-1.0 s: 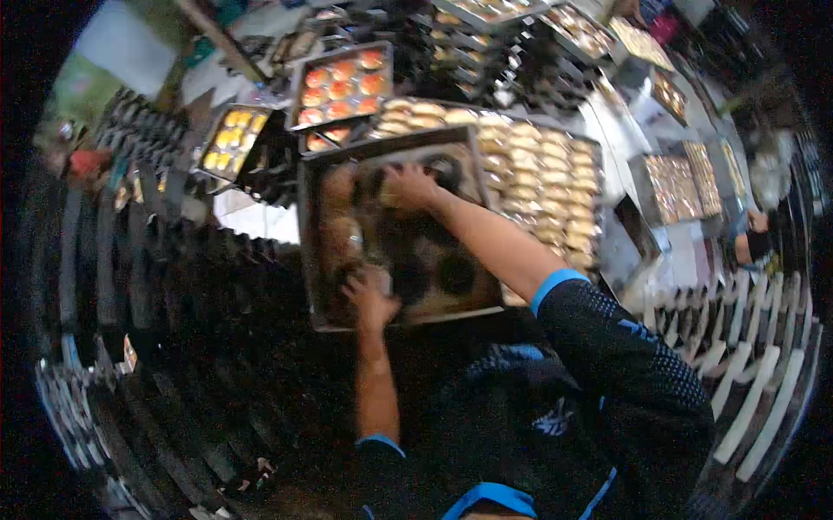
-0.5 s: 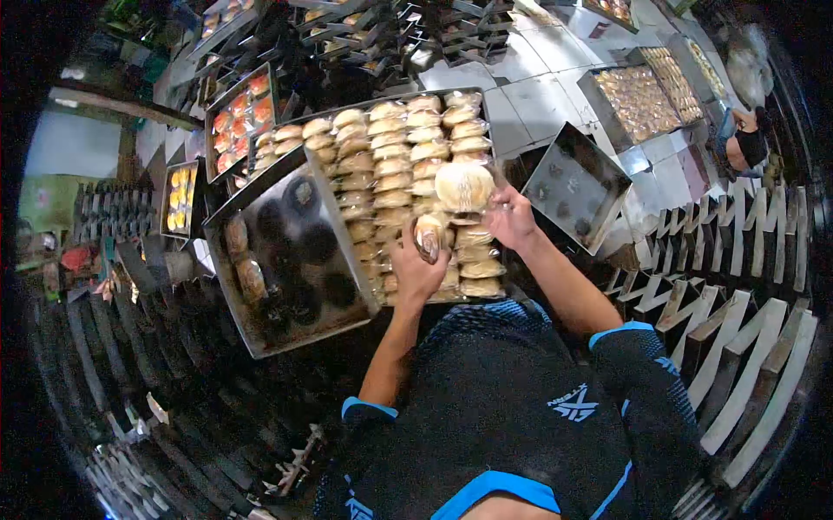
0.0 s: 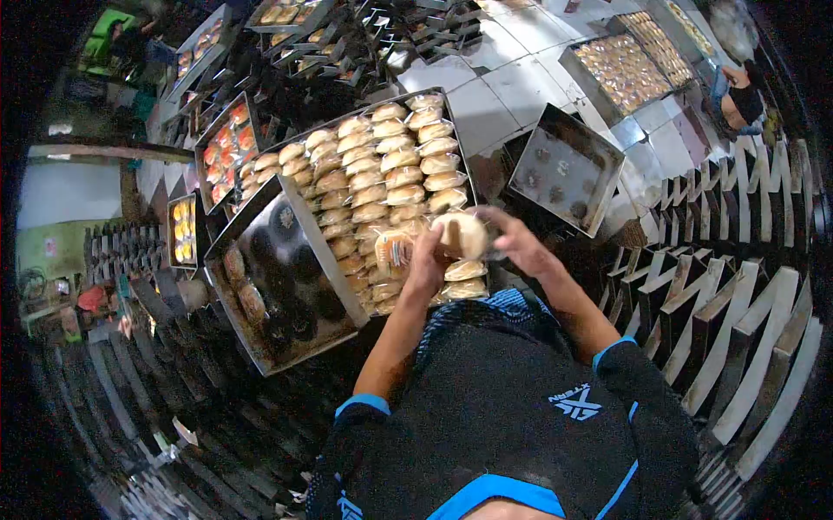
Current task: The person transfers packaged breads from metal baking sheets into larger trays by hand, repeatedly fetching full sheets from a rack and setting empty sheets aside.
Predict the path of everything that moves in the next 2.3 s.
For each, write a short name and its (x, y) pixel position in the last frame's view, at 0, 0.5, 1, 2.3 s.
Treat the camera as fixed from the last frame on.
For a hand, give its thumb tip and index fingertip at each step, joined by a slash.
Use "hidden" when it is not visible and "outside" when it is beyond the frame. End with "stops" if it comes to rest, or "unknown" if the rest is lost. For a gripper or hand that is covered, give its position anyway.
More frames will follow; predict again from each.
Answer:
pale round bun in clear wrapper: (462, 235) (347, 220) (315, 196) (315, 196)
left hand: (433, 221)/(444, 207) (314, 213)/(321, 208) (473, 281)/(456, 243) (485, 276)/(458, 241)
right hand: (499, 238)/(475, 210) (482, 253)/(483, 237) (461, 230)/(475, 229) (452, 197)/(439, 214)

